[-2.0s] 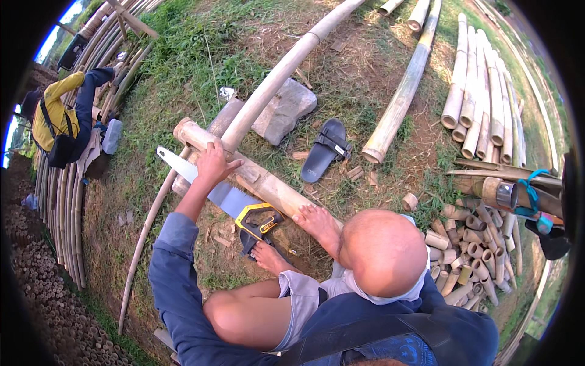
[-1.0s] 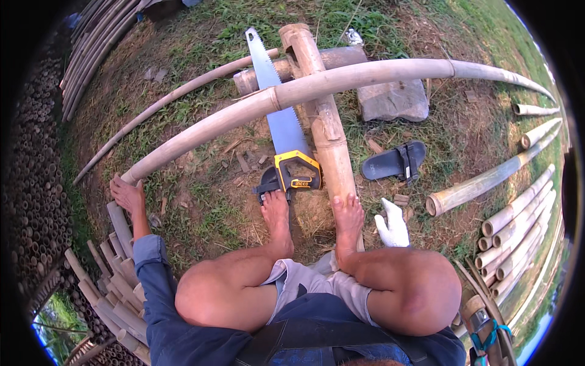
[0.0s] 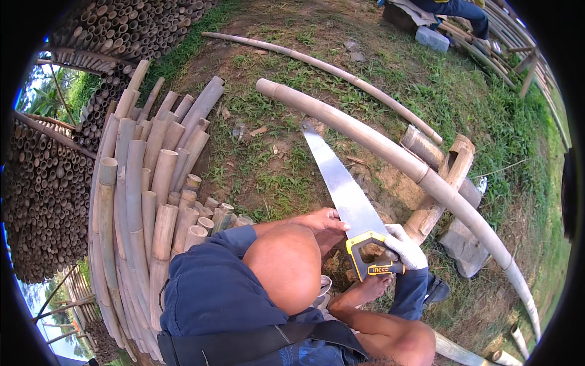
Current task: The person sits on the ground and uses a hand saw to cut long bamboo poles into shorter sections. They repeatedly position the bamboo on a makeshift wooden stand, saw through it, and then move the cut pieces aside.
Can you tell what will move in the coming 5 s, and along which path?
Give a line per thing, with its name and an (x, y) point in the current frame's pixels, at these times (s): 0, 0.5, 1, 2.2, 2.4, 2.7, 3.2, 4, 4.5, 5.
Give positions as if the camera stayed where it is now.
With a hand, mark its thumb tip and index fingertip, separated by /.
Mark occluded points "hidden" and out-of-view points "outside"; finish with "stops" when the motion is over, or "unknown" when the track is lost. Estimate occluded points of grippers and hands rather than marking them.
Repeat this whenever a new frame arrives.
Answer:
hand saw with yellow and black handle: (352, 203) (475, 296) (442, 303) (435, 307) stops
long thick bamboo pole: (443, 192) (496, 237) (502, 262) (518, 264) stops
thin bamboo stick: (338, 72) (338, 72) (338, 72) (361, 83) (360, 48) (415, 118) (437, 192) (438, 200) (438, 194) (430, 188)
left hand: (349, 221)/(356, 221) (405, 184)/(423, 160) (372, 163)/(389, 145) (391, 106)/(398, 101) (400, 70)/(409, 62) (429, 145)/(457, 131) (376, 152)/(397, 132) (384, 174)/(410, 149) (396, 178)/(423, 161) (376, 169)/(391, 153)
right hand: (386, 241)/(383, 230) (446, 328)/(450, 323) (415, 298)/(423, 306) (395, 284)/(407, 282) (405, 282)/(418, 277) (453, 260)/(477, 245) (476, 277)/(490, 251) (461, 250)/(467, 235) (478, 250)/(485, 239) (466, 240)/(475, 223)

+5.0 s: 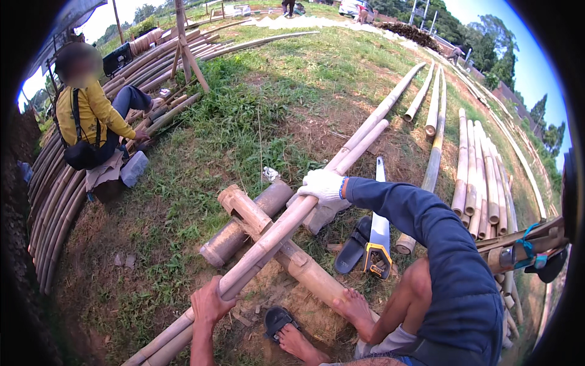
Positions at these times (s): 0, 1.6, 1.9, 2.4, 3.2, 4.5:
long thick bamboo pole: (343, 156) (275, 276) (270, 261) (299, 208) (339, 172) (349, 172)
thin bamboo stick: (261, 249) (165, 350) (169, 338) (183, 331) (188, 333) (190, 322)
left hand: (235, 300)/(222, 282) outside/(135, 359) (148, 365)/(138, 355) (234, 301)/(213, 274) (222, 310)/(204, 288) (237, 274)/(218, 265)
right hand: (317, 206)/(302, 194) (236, 288)/(211, 279) (237, 288)/(213, 277) (244, 286)/(219, 275) (256, 264)/(243, 247) (384, 290)/(388, 284)

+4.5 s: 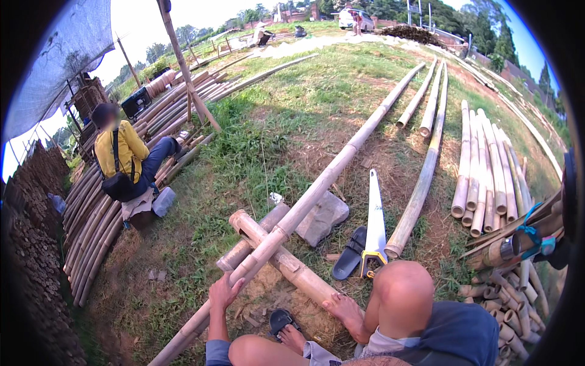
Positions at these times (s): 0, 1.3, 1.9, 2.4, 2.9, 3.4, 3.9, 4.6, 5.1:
hand saw with yellow and black handle: (376, 229) (376, 232) (408, 195) (290, 240) (266, 257) (266, 264) (279, 274) (281, 283) (270, 274)
long thick bamboo pole: (315, 190) (318, 185) (303, 201) (301, 209) (292, 218) stops
thin bamboo stick: (203, 316) (193, 318) (182, 333) (182, 340) (182, 337) (182, 341) (179, 338) (165, 306) (165, 306)
right hand: (391, 298)/(396, 292) (387, 288)/(390, 283) (437, 246)/(436, 227) (322, 278)/(322, 260) (287, 289)/(288, 268) (291, 294)/(285, 271) (311, 310)/(306, 288) (324, 325)/(319, 302) (300, 306)/(295, 284)

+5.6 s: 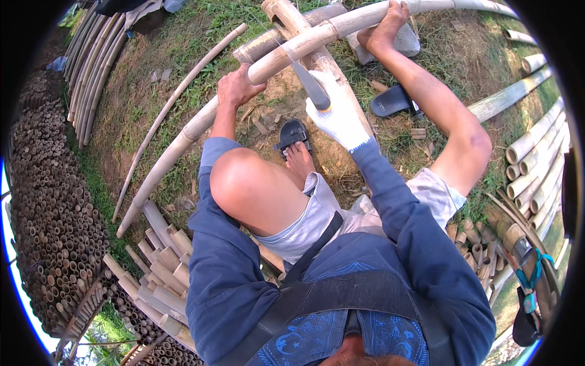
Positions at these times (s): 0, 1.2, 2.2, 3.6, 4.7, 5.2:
hand saw with yellow and black handle: (297, 66) (308, 79) (279, 36) (322, 119) (317, 116) (294, 84)
long thick bamboo pole: (352, 22) (350, 20) (351, 24) (337, 26) stops
right hand: (315, 108)/(319, 78) (337, 141)/(339, 113) (302, 72)/(306, 50) (359, 182)/(363, 152) (356, 167)/(357, 141) (332, 127)/(332, 102)

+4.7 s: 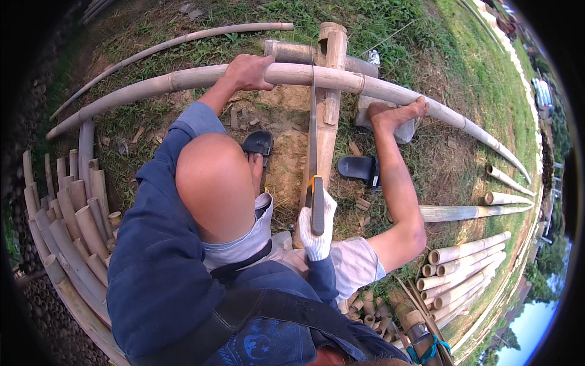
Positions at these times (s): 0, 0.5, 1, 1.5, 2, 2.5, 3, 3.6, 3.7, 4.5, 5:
hand saw with yellow and black handle: (314, 146) (315, 107) (326, 90) (335, 84) (328, 100) (321, 127) (298, 104) (276, 96) stops
long thick bamboo pole: (370, 86) (371, 85) (383, 90) (389, 95) (387, 91) (379, 86) (404, 122) (404, 122) (404, 122) (404, 122) (410, 128)
shorter thick bamboo section: hidden hidden hidden hidden hidden hidden (176, 95) (205, 121) (201, 126) (73, 286) (91, 350)
left hand: (272, 86)/(269, 63) (267, 85)/(266, 62) (275, 87)/(275, 64) (279, 85)/(279, 63) (275, 85)/(276, 64) (264, 87)/(265, 65) (252, 111)/(256, 82) (150, 102)/(165, 97) (151, 106)/(164, 103) (79, 332)/(75, 321) (101, 358)/(103, 360)
right hand: (305, 205)/(320, 185) (306, 161)/(321, 141) (310, 129)/(326, 112) (312, 121)/(327, 106) (309, 141)/(325, 123) (300, 173)/(316, 154) (275, 154)/(292, 128) (389, 141)/(388, 129) (393, 137)/(390, 126) outside (108, 164)/(96, 140)

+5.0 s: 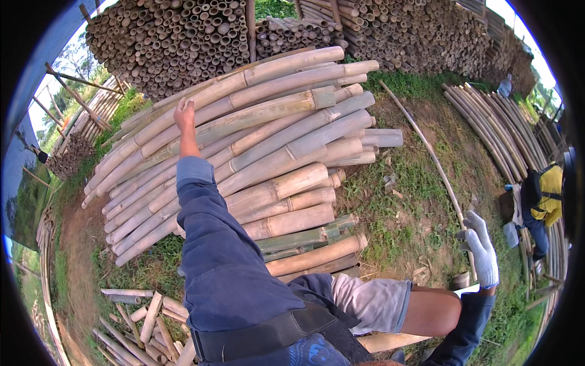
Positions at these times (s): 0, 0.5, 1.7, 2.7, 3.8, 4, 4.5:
hand saw with yellow and black handle: (464, 291) (464, 291) outside outside outside outside outside
long thick bamboo pole: outside outside outside outside outside (446, 355) (459, 308)
shorter thick bamboo section: (215, 93) (300, 92) hidden hidden hidden hidden hidden
left hand: (197, 100)/(191, 101) (378, 144)/(382, 138) (456, 335)/(469, 330) (439, 211)/(454, 207) (429, 199)/(446, 199) (446, 238)/(464, 232) (447, 303)/(461, 302)
right hand: (471, 233)/(470, 214) outside/(464, 363) (431, 362)/(434, 361) outside outside outside (389, 362)/outside

